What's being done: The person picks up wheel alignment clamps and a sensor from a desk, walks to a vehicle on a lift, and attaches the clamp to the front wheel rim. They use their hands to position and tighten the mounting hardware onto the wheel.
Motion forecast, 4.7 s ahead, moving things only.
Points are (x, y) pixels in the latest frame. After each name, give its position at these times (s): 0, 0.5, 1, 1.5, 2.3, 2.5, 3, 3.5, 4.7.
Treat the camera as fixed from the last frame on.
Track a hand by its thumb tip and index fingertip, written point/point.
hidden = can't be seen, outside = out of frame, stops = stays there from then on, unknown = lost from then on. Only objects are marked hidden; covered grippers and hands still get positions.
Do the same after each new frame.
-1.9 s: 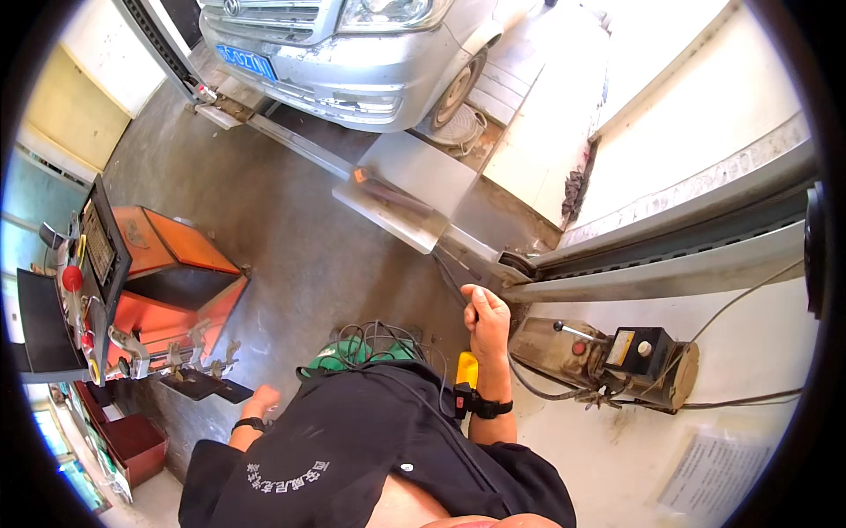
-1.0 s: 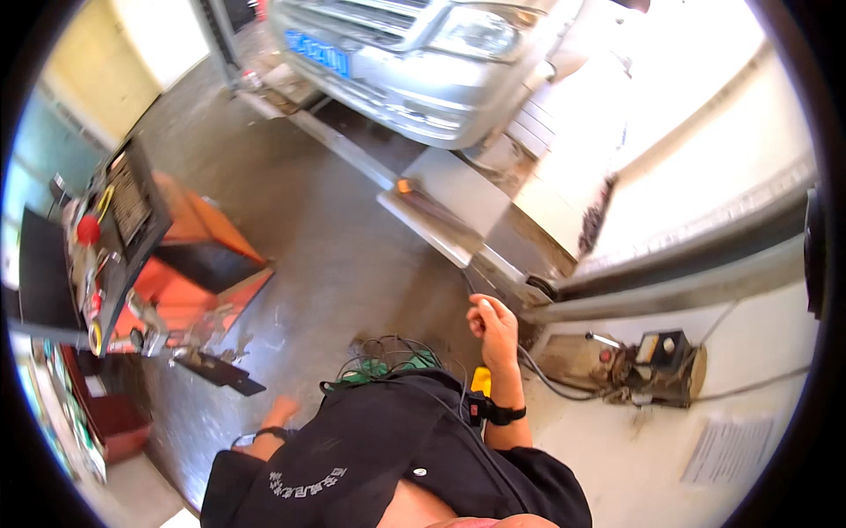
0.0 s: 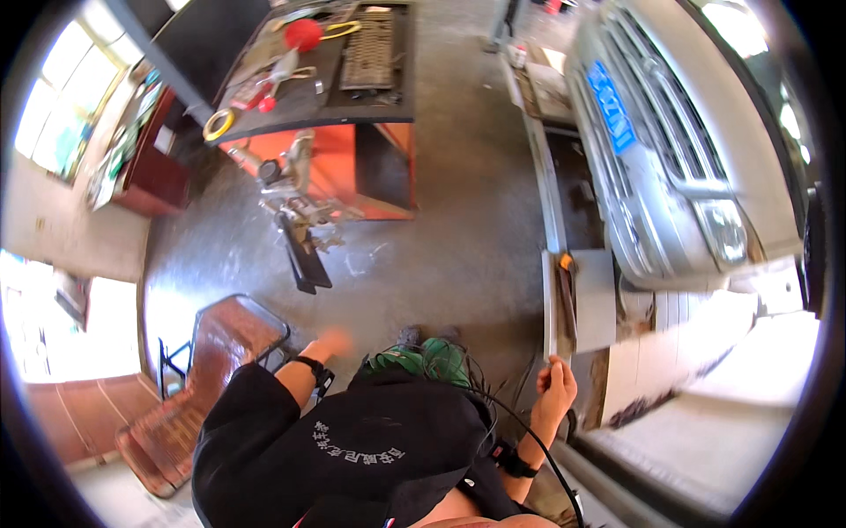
steering wheel holder with red disc: (284, 66) (284, 66) (275, 61) (419, 52) (667, 411) (683, 416) (714, 414) (745, 385) hidden
left hand: (349, 340)/(349, 337) (329, 224)/(321, 219) (253, 86)/(256, 93) (345, 82)/(347, 94) (623, 403)/(616, 408) (643, 412)/(633, 413) (664, 336)/(658, 341) (683, 335)/(678, 336) (725, 329)/(719, 329)
right hand: (559, 362)/(551, 357) (556, 295)/(548, 292) (557, 304)/(548, 300) (552, 344)/(546, 338) (629, 396)/(621, 390) (649, 403)/(646, 397) (688, 410)/(687, 407) (726, 389)/(724, 388) (802, 315)/(801, 313)

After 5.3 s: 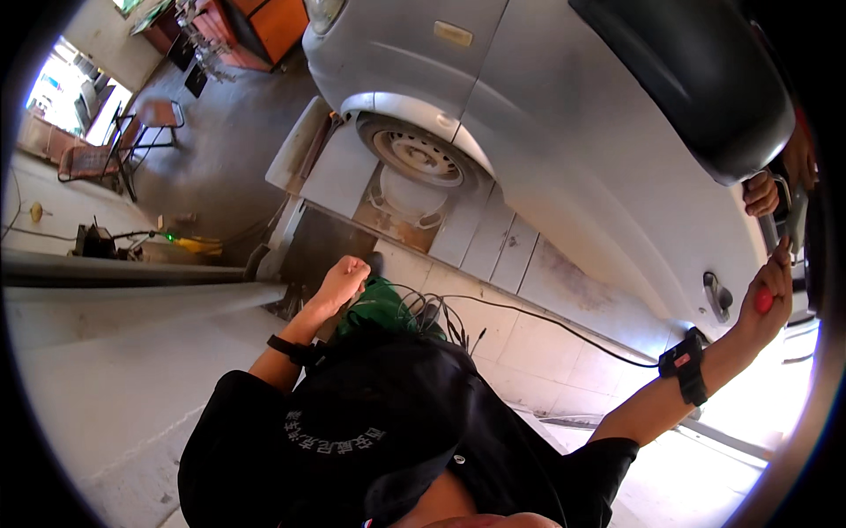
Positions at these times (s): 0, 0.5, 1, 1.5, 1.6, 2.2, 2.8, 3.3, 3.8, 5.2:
left hand: (368, 266)/(366, 268) (306, 291)/(308, 292) (256, 288)/(261, 288) (222, 240)/(226, 240) (214, 226)/(218, 226) (198, 143)/(201, 135) (199, 77)/(203, 75) (231, 37)/(235, 37) outside outside
right hand: (790, 264)/(787, 244) (554, 221)/(548, 216) (248, 383)/(229, 305) (100, 87)/(107, 102) (126, 51)/(129, 63) (221, 28)/(231, 35) (231, 4)/(233, 8) outside outside outside

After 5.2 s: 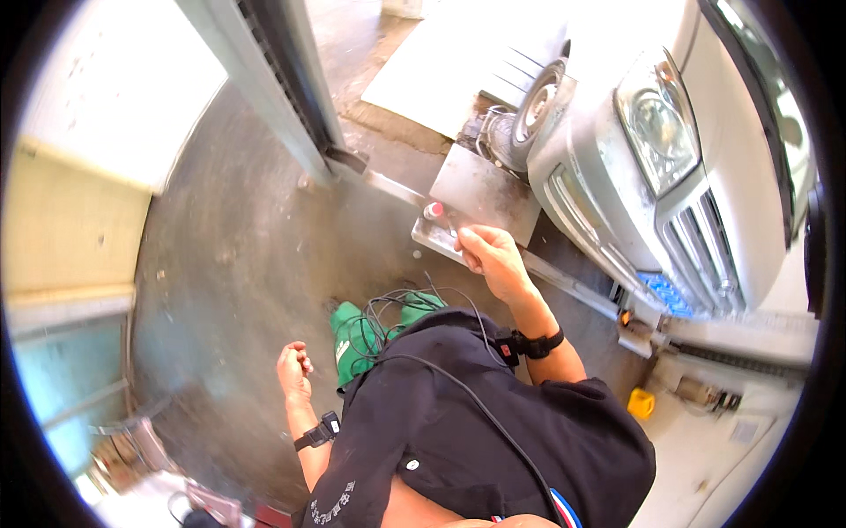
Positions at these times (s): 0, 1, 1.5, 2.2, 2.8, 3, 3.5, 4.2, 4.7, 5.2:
left hand: (300, 350)/(303, 342) (280, 332)/(286, 338) (293, 372)/(297, 370) (225, 291)/(222, 292) (164, 212)/(167, 214) (173, 164)/(176, 165) (241, 53)/(244, 55) outside outside outside
right hand: (464, 234)/(459, 251) (370, 480)/(358, 477) (348, 514)/(338, 511) (356, 465)/(346, 463) (202, 191)/(198, 202) (202, 115)/(198, 126) (252, 37)/(247, 44) outside outside outside

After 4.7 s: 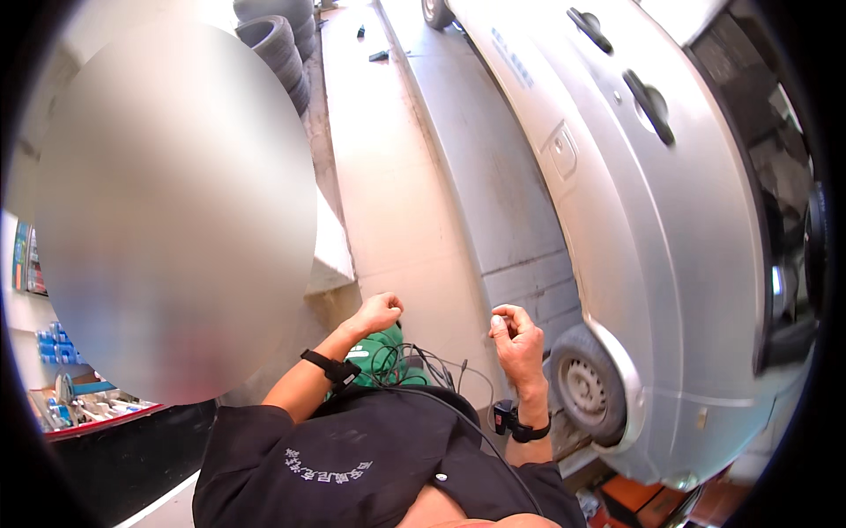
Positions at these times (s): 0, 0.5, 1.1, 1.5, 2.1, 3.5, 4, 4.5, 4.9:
black rubber wheel chock: (361, 32) (361, 32) (361, 32) (361, 32) (361, 32) (352, 40) (367, 16) (391, 9) (412, 16)
black rubber wheel chock: (379, 57) (379, 57) (379, 57) (379, 57) (379, 57) (385, 69) (440, 45) stops
left hand: (395, 311)/(399, 310) (427, 148)/(429, 153) (297, 106)/(298, 107) (302, 47)/(303, 50) (335, 13)/(332, 17) (350, 45)/(344, 45) (359, 18)/(360, 20) (382, 5)/(384, 7) (405, 8)/(404, 8)
right hand: (496, 319)/(498, 313) (548, 167)/(546, 169) (436, 11)/(436, 14) outside/(412, 2) (389, 17)/(392, 20) (375, 70)/(384, 76) (434, 50)/(445, 52) (443, 47)/(457, 49) (442, 49)/(456, 47)

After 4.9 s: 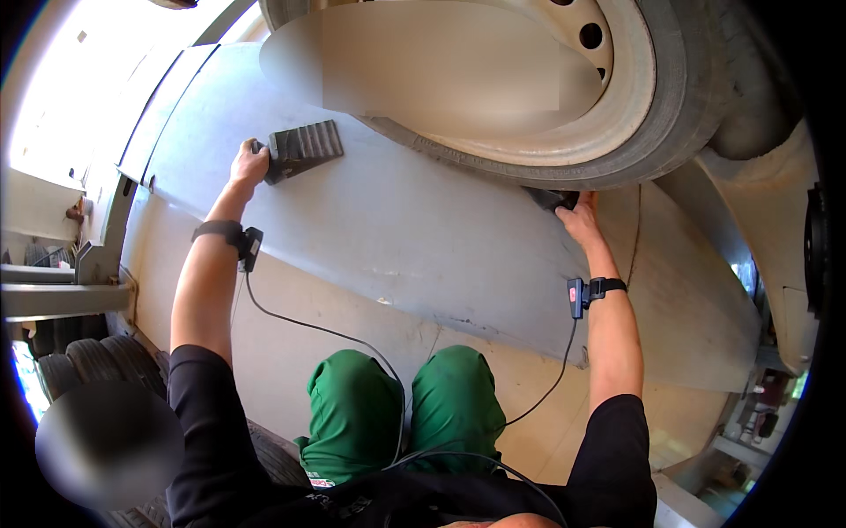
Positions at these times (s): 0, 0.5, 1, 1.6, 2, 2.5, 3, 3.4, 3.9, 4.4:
black rubber wheel chock: (303, 148) (339, 123) (338, 117) (338, 117) (338, 117) hidden hidden hidden hidden hidden
black rubber wheel chock: (553, 199) (552, 204) (547, 196) (531, 189) (588, 208) hidden hidden hidden hidden hidden
left hand: (256, 151)/(248, 145) (327, 103)/(325, 95) (334, 271)/(336, 259) (354, 347)/(350, 346) (370, 395)/(362, 391) (458, 428)/(450, 410) (761, 426)/(758, 414) unknown
right hand: (555, 206)/(579, 172) (555, 216)/(566, 187) (554, 208)/(574, 173) (530, 200)/(565, 168) (524, 305)/(540, 282) unknown

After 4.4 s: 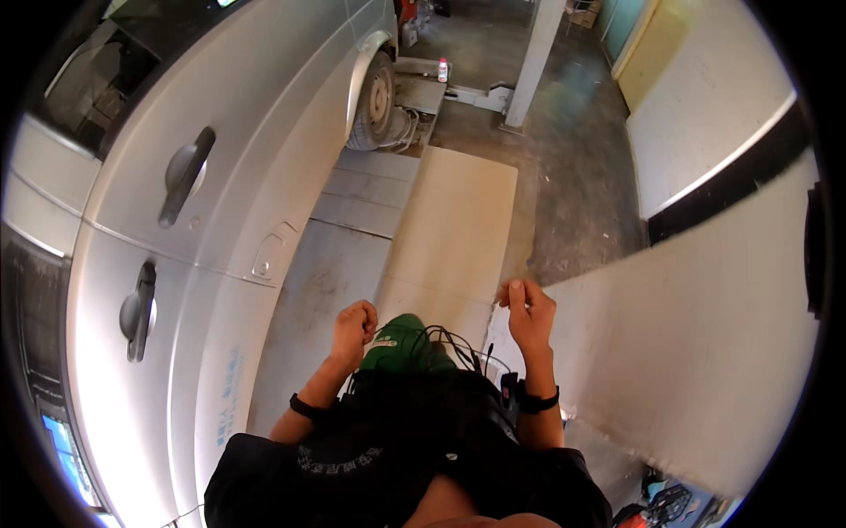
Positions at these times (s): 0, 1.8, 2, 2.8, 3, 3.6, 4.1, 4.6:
left hand: (368, 319)/(369, 322) (595, 63)/(597, 66) (605, 55)/(607, 58) (581, 16)/(579, 19) (563, 0)/(562, 4) outside outside outside
right hand: (515, 281)/(506, 286) (655, 67)/(649, 71) (667, 83)/(661, 88) (612, 23)/(609, 27) (601, 11)/(598, 15) outside outside outside

